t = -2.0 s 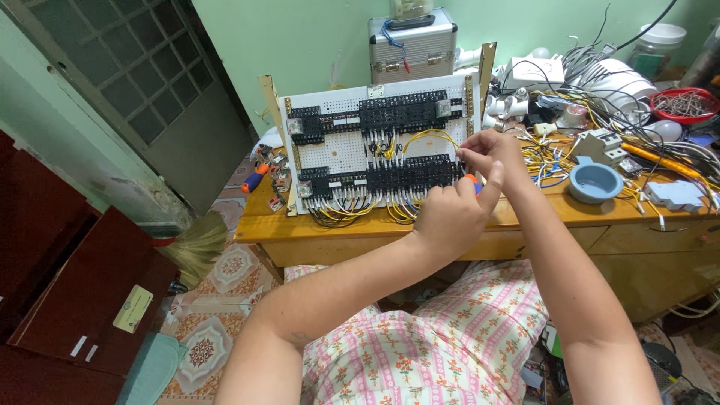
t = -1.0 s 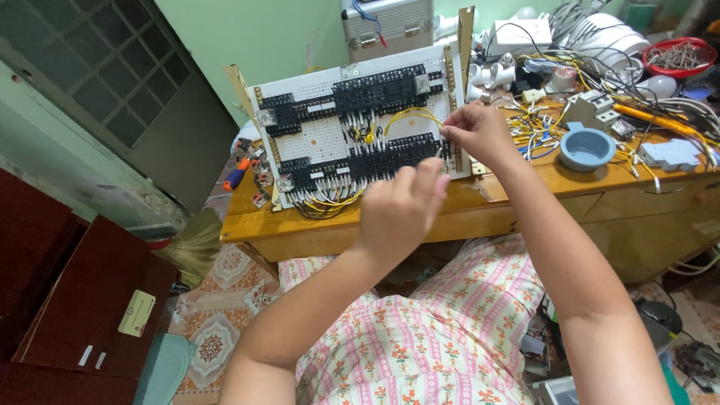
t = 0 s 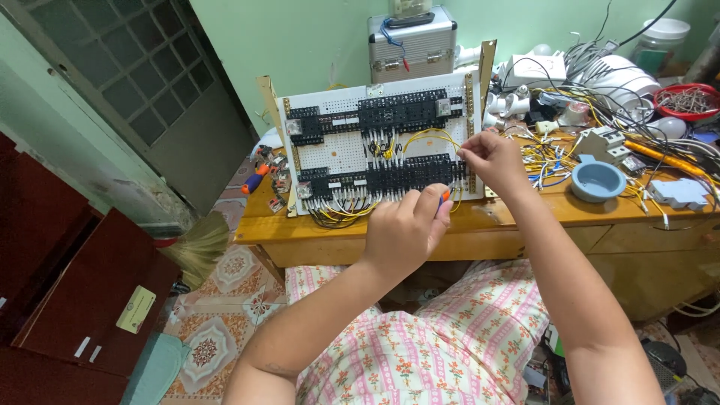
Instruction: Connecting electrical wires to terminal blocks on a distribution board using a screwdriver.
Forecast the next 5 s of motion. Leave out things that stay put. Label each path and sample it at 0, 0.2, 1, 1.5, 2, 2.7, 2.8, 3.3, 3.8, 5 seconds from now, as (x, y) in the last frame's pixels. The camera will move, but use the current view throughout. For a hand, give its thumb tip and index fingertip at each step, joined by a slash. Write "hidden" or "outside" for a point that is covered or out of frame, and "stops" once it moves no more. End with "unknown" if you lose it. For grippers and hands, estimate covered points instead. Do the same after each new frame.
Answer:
orange and blue screwdriver: (444, 197) (444, 198) (446, 199) (449, 196) (451, 186) (462, 174) (464, 173) (470, 169) (476, 161) (488, 177)
left hand: (453, 204)/(441, 188) (451, 205)/(439, 188) (454, 208)/(442, 193) (455, 204)/(446, 189) (453, 196)/(447, 180) (465, 183)/(457, 171) (466, 182)/(458, 171) (469, 179)/(474, 171) (478, 189)/(504, 141) (485, 192)/(494, 167)

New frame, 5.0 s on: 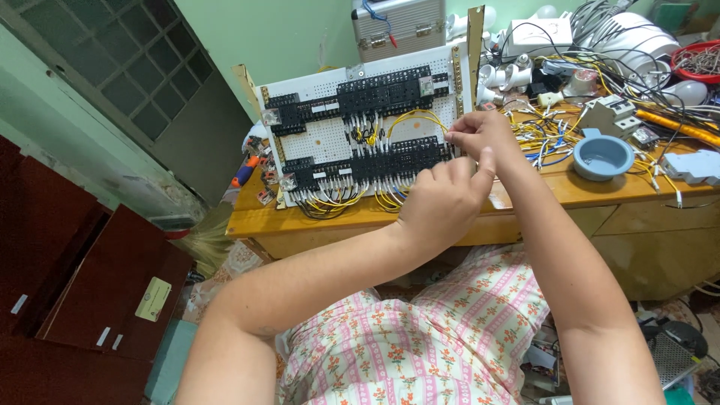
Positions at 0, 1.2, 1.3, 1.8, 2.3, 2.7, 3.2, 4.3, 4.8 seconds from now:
orange and blue screwdriver: (474, 165) (455, 159) (469, 168) (459, 163) (465, 162) hidden hidden hidden hidden
left hand: (471, 182)/(480, 154) (457, 169)/(463, 154) (471, 174)/(488, 157) (469, 181)/(472, 157) (460, 168)/(483, 146) (471, 166)/(472, 142) (463, 150)/(472, 133) (480, 169)/(504, 153) (477, 170)/(496, 154)

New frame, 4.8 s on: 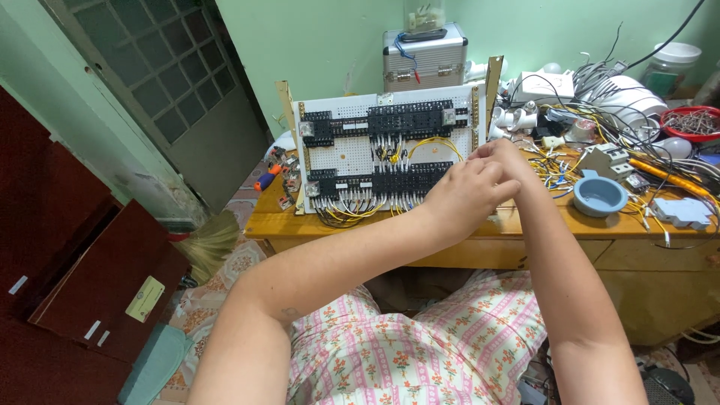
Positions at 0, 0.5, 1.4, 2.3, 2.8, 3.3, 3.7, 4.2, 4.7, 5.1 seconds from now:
orange and blue screwdriver: hidden hidden hidden (343, 299) (334, 301) (330, 299) (333, 300) (335, 302) (323, 286) (322, 284)
left hand: (491, 196)/(511, 183) (495, 194)/(515, 181) (493, 188)/(497, 190) (353, 322)/(361, 304) (344, 305)/(358, 308) (339, 302)/(353, 299) (342, 303)/(355, 301) (346, 306)/(359, 303) (331, 294)/(325, 281) (326, 292)/(327, 282)
right hand: (471, 162)/(468, 162) (473, 159)/(468, 162) (477, 162)/(474, 162) (442, 251)/(436, 242) (410, 327)/(411, 322) (397, 324)/(404, 325) (389, 325)/(390, 326) (402, 299)/(397, 292) (401, 299)/(390, 284) (382, 312)/(375, 304)

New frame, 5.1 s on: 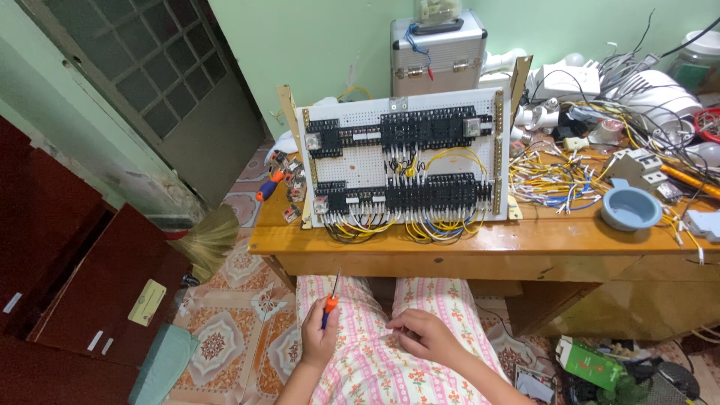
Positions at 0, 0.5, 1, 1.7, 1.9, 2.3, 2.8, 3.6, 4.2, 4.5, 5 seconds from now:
orange and blue screwdriver: (331, 303) (335, 308) (332, 300) (337, 310) (339, 310) (335, 316) (352, 302) (360, 309) stops
short white wire: hidden hidden hidden hidden hidden hidden (388, 287) (396, 301) stops
left hand: (335, 312)/(336, 300) (338, 317)/(340, 304) (334, 309)/(335, 293) (340, 319)/(340, 304) (342, 319)/(342, 304) (347, 320)/(342, 320) (364, 312)/(367, 305) (374, 321)/(375, 314) stops
right hand: (397, 337)/(389, 329) (397, 345)/(387, 335) (549, 161)/(539, 151) (529, 151)/(520, 143) (576, 138)/(568, 137) (521, 258)/(527, 244) (407, 307)/(404, 297) (400, 314)/(391, 309) (409, 306)/(402, 308) (408, 319)/(400, 304) (398, 321)/(385, 312)

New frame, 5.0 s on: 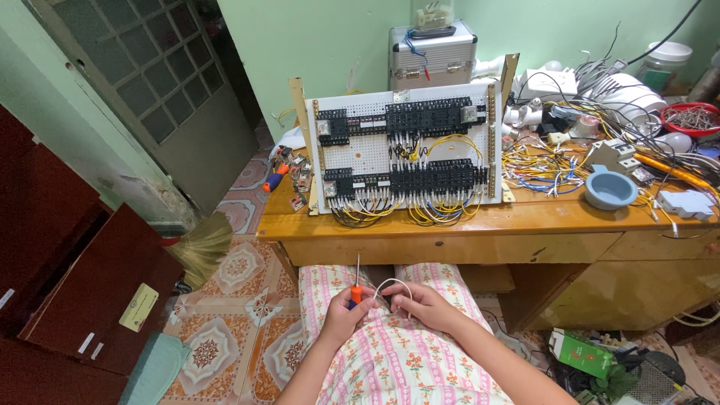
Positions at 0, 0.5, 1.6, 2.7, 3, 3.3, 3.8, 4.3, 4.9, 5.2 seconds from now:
orange and blue screwdriver: (357, 292) (368, 300) (368, 308) (360, 292) (359, 290) stops
short white wire: (393, 280) (402, 286) (402, 290) (409, 275) stops
left hand: (371, 302)/(371, 294) (385, 313)/(381, 309) (383, 318)/(374, 312) (371, 299)/(374, 291) (366, 294)/(374, 285) stops
right hand: (397, 300)/(385, 294) (388, 308)/(388, 307) (388, 311)/(388, 313) (397, 297)/(394, 294) stops

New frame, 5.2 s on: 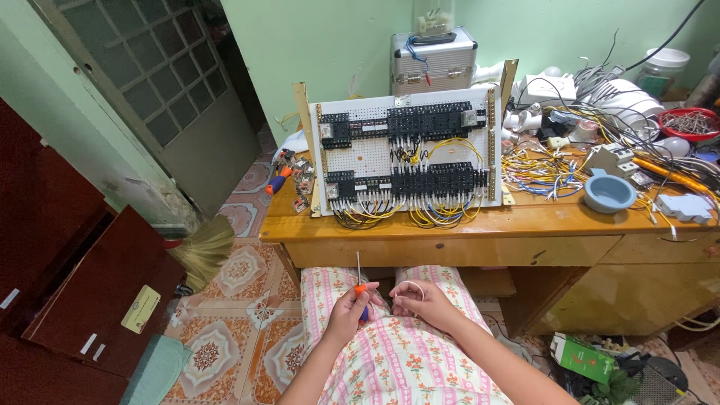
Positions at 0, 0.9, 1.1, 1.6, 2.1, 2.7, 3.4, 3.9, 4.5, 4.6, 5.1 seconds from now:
orange and blue screwdriver: (360, 289) (360, 289) (361, 288) (378, 237) (416, 177) (421, 167) (431, 174) (437, 179) (437, 180) (432, 180) (429, 175)
short white wire: (412, 282) (410, 282) (412, 282) (475, 174) (450, 140) (447, 140) (449, 137) (448, 135) (450, 137) (450, 137) (443, 135)
left hand: (365, 293)/(376, 285) (365, 292)/(376, 284) (366, 292)/(376, 283) (373, 249)/(372, 241) (420, 184)/(412, 168) (435, 181)/(440, 166) (455, 180)/(460, 174) (435, 186)/(448, 168) (442, 196)/(453, 168) (437, 198)/(440, 180) (446, 201)/(444, 177)
right hand: (398, 301)/(393, 296) (396, 306)/(392, 296) (398, 303)/(392, 295) (448, 186)/(450, 178) (434, 160)/(434, 154) (433, 162)/(434, 155) (433, 159)/(432, 152) (432, 161)/(433, 151) (434, 159)/(435, 152) (434, 159)/(435, 153) (437, 166)/(437, 159)

